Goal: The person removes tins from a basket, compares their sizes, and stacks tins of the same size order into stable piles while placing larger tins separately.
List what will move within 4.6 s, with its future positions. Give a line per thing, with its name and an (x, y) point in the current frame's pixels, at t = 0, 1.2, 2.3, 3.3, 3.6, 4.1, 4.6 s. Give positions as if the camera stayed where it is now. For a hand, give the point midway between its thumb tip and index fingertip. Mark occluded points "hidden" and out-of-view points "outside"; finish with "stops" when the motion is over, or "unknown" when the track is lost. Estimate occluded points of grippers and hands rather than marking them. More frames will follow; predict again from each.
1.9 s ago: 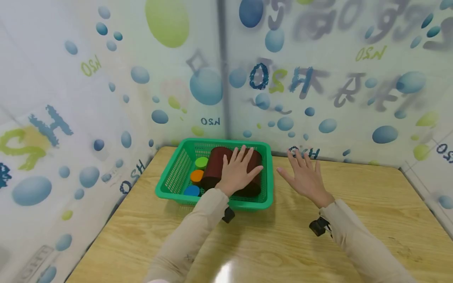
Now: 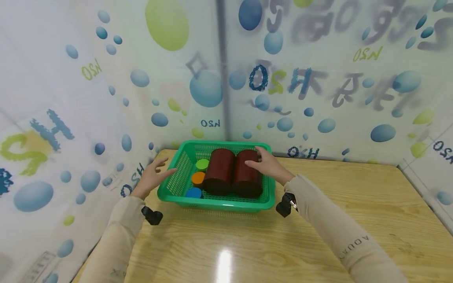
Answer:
left hand: (168, 163) (167, 172) stops

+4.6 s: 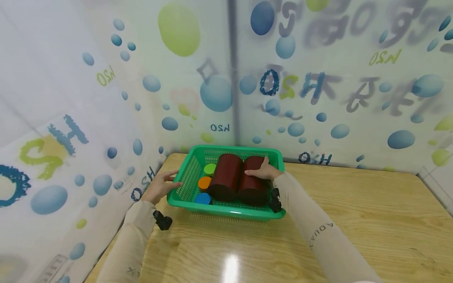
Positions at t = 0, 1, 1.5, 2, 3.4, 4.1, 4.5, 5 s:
large dark red tin: (254, 180) (256, 178) (257, 173) (261, 165) (348, 173) (372, 187) (374, 187) (376, 190)
right hand: (254, 163) (255, 162) (252, 157) (259, 150) (357, 162) (374, 179) (378, 180) (381, 186)

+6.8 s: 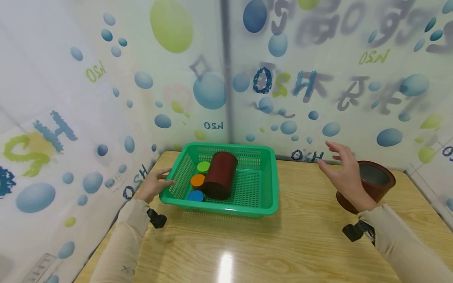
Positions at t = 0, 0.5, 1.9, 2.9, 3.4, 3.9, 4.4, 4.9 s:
large dark red tin: (220, 175) (220, 175) (220, 175) (225, 176) (229, 176) (232, 176) (235, 177) (238, 164)
right hand: (318, 151) (264, 136) (223, 157) (225, 162) (229, 158) (231, 158) (235, 162) (234, 151)

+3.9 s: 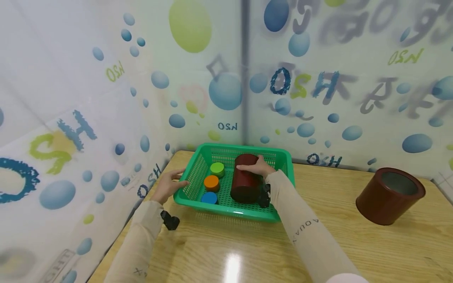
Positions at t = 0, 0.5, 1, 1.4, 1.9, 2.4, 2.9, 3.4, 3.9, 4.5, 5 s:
large dark red tin: (246, 178) (249, 180) (253, 167) (259, 158) (298, 169) (377, 205) (415, 235) (419, 249) (421, 244) stops
right hand: (245, 161) (249, 165) (249, 154) (260, 143) (305, 151) (383, 189) (419, 222) (422, 238) (422, 239) (411, 239) (435, 240)

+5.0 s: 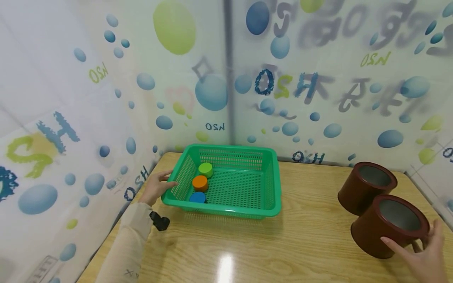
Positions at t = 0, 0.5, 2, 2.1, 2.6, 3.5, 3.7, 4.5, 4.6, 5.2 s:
large dark red tin: (389, 226) (376, 219) stops
right hand: (406, 226) (437, 221) (233, 150) (223, 152) (202, 163) (197, 184) (196, 189) (193, 198) stops

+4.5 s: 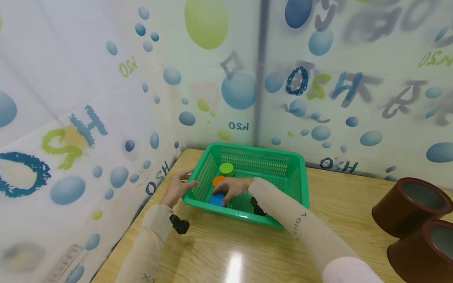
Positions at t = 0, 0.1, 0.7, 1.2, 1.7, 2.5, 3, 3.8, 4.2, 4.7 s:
small blue tin: (217, 200) (218, 200) (218, 200) (219, 195) (225, 184) (301, 166) (329, 192) (329, 216) stops
right hand: (213, 199) (212, 200) (211, 201) (213, 195) (220, 183) (298, 163) (324, 188) (323, 211) (323, 212) (329, 206)

